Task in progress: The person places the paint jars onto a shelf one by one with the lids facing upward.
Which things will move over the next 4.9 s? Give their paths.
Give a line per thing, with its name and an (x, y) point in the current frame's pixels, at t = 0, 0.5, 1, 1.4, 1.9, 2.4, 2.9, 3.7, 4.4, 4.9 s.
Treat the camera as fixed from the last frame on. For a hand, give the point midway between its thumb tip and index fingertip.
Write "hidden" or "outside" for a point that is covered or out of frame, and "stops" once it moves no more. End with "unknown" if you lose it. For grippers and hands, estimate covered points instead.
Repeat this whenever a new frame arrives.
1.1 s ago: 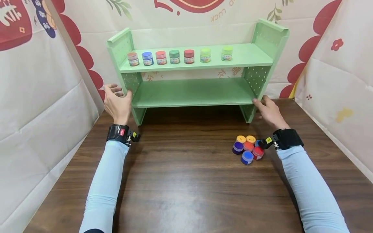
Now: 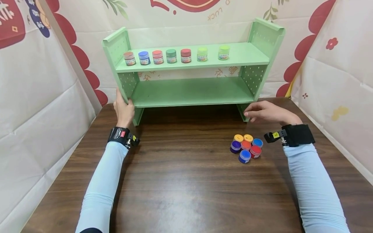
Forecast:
yellow paint jar: (238, 138) (238, 138) (237, 134) (237, 134) (238, 133) (239, 128) (243, 115) (242, 94) (237, 89) (235, 88)
right hand: (251, 115) (245, 135) (243, 134) (241, 133) (243, 132) (244, 123) (249, 113) (248, 92) (242, 90) (240, 89)

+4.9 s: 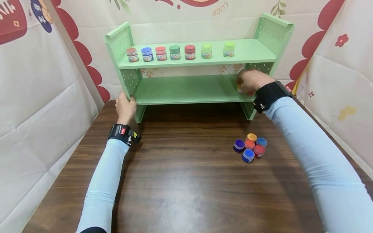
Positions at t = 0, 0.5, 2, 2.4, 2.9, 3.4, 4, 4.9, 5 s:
yellow paint jar: (252, 138) (252, 138) (252, 138) (252, 137) (251, 136) (250, 133) stops
right hand: (245, 87) (245, 87) (251, 126) (254, 135) (254, 136) (255, 131) (253, 132) (256, 130) (255, 129)

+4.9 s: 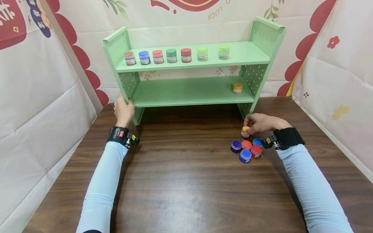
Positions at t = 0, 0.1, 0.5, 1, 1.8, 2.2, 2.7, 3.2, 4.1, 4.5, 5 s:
yellow paint jar: (245, 131) (246, 131) (246, 131) (243, 127) (235, 95) (227, 90) stops
right hand: (252, 130) (252, 129) (251, 130) (248, 126) (238, 95) (230, 91) (229, 90) (229, 90) (228, 90) (233, 122) (233, 137)

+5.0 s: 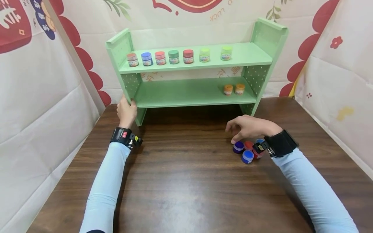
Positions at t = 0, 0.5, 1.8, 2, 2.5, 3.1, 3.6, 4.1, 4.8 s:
dark purple paint jar: (238, 148) (238, 148) (239, 136) (241, 135) (241, 134) (241, 134) (240, 134) (241, 133) (240, 118)
right hand: (235, 138) (242, 144) (244, 134) (246, 133) (246, 134) (245, 134) (244, 132) (245, 131) (245, 117)

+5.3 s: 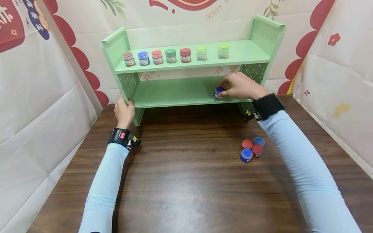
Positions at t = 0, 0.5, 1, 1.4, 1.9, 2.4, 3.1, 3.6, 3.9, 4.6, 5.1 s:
light blue paint jar: (259, 142) (259, 142) (259, 142) (259, 142) (259, 142) (259, 142) (259, 142) (259, 142) (259, 142) (258, 143) (252, 137)
right hand: (225, 92) (219, 90) (218, 89) (218, 89) (217, 86) (221, 88) (232, 107) (245, 125) (252, 129) (259, 135) (255, 133)

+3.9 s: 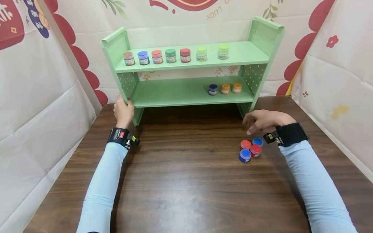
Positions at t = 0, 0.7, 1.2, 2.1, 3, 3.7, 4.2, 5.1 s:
light blue paint jar: (257, 142) (257, 143) (251, 138) (241, 132) (240, 131) (237, 131) (234, 121) (206, 94)
right hand: (251, 129) (258, 136) (254, 133) (246, 131) (245, 131) (243, 129) (239, 120) (211, 93)

